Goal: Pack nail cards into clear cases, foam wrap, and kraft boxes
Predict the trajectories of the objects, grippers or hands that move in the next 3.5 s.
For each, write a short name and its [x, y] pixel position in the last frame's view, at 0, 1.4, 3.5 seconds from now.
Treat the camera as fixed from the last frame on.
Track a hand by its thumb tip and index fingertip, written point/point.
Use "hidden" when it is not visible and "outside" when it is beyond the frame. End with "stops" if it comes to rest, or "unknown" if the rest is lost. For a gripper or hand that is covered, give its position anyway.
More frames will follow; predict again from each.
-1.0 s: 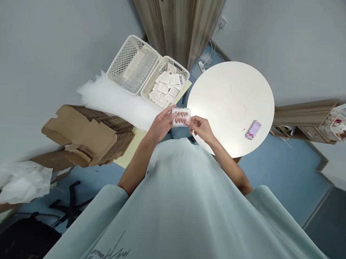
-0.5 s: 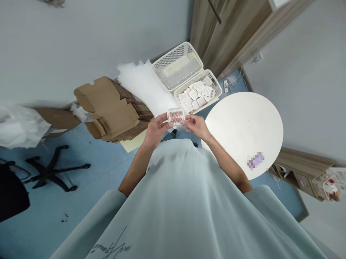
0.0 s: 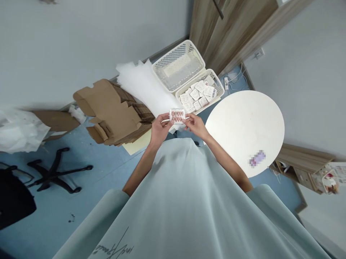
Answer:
clear case with pink nail card: [177, 116] [210, 133] [211, 131]
white foam wrap sheet: [146, 88] [146, 88] [171, 84]
left hand: [175, 120]/[171, 115] [206, 135]/[208, 131] unknown
right hand: [180, 119]/[183, 118] [212, 137]/[213, 135] [185, 101]/[188, 106]

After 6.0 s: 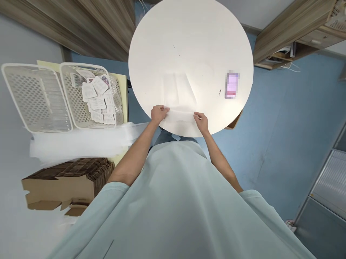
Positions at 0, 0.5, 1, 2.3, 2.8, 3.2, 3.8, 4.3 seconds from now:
clear case with pink nail card: hidden hidden [163, 115] [186, 113] [181, 116] stops
white foam wrap sheet: [180, 99] [178, 102] [183, 102] [190, 99] [184, 98] stops
left hand: [170, 110]/[165, 111] [165, 113]/[165, 111] [162, 121]/[166, 111] [191, 120]/[189, 110] [178, 112]/[180, 111] [178, 115]/[179, 115] [175, 114]/[176, 115] [176, 112]/[175, 109]
right hand: [194, 114]/[193, 114] [192, 115]/[191, 114] [201, 116]/[200, 113] [201, 116]/[201, 118] [184, 118]/[184, 120] [179, 120]/[179, 121] [186, 116]/[188, 115] [185, 115]/[186, 117]

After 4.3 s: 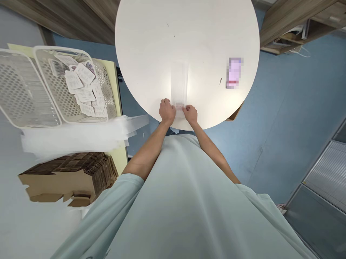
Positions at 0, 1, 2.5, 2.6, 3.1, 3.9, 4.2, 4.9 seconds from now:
white foam wrap sheet: [179, 90] [178, 91] [173, 88] [174, 90] [176, 106] [174, 101] [173, 105] [170, 103]
left hand: [172, 104]/[172, 100] [178, 117]/[183, 108] [174, 100]/[178, 94] [174, 102]/[178, 94] [176, 122]/[178, 111] [174, 105]/[170, 103] [168, 109]/[163, 103] [165, 108]/[166, 104]
right hand: [182, 107]/[184, 109] [190, 109]/[185, 105] [178, 101]/[174, 96] [180, 105]/[175, 97] [180, 122]/[177, 114] [177, 105]/[175, 100] [177, 112]/[175, 108] [174, 109]/[172, 108]

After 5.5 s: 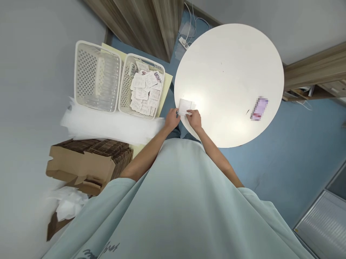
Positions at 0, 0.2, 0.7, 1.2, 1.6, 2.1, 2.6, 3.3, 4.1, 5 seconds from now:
kraft cardboard box: [80, 165] [80, 165] [80, 165] [80, 165] [80, 167] [80, 170] [83, 166] [42, 188] [220, 116] [214, 115]
left hand: [179, 115]/[180, 110] [178, 120]/[178, 115] [178, 141]/[178, 140] [141, 162]/[144, 159] [114, 172]/[112, 171] [106, 172]/[113, 168] [109, 175]/[115, 169] [49, 222]/[52, 206] [214, 137]/[224, 132] [208, 135]/[211, 130]
right hand: [187, 114]/[186, 111] [190, 120]/[188, 118] [192, 133]/[190, 131] [177, 146]/[175, 143] [146, 168]/[145, 165] [124, 175]/[117, 168] [132, 169]/[126, 162] [96, 185]/[103, 168] [235, 132]/[241, 125] [230, 132]/[227, 129]

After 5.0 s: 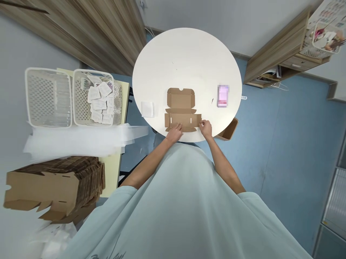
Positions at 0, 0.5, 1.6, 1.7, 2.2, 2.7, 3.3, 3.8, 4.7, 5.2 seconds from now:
right hand: [201, 124]/[199, 122] [184, 115]/[188, 107] [182, 133]/[187, 111] [183, 132]/[187, 111] [186, 127]/[187, 111] [185, 127]/[187, 110] [185, 128]/[187, 110] [184, 130]/[186, 110] [196, 123]/[195, 124] [192, 121]/[192, 122]

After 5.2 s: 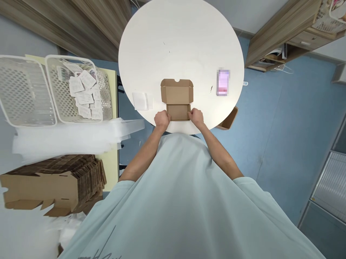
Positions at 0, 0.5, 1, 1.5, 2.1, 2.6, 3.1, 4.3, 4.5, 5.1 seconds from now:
white foam wrap sheet: [141, 101] [141, 101] [141, 101] [142, 101] [172, 114] [180, 112] [179, 112] [182, 108] stops
left hand: [168, 116]/[169, 117] [168, 116]/[169, 118] [142, 103]/[133, 98] [144, 103]/[138, 103] [172, 114]/[168, 115] [176, 115]/[173, 109] [177, 117]/[177, 112] [174, 95]/[162, 81] [175, 92]/[165, 80] [173, 97]/[169, 88]
right hand: [190, 113]/[189, 114] [190, 113]/[189, 115] [192, 112]/[192, 116] [189, 113]/[189, 116] [176, 114]/[176, 113] [184, 113]/[184, 114] [184, 115]/[182, 116] [185, 89]/[193, 81] [186, 87]/[193, 80] [191, 98]/[194, 88]

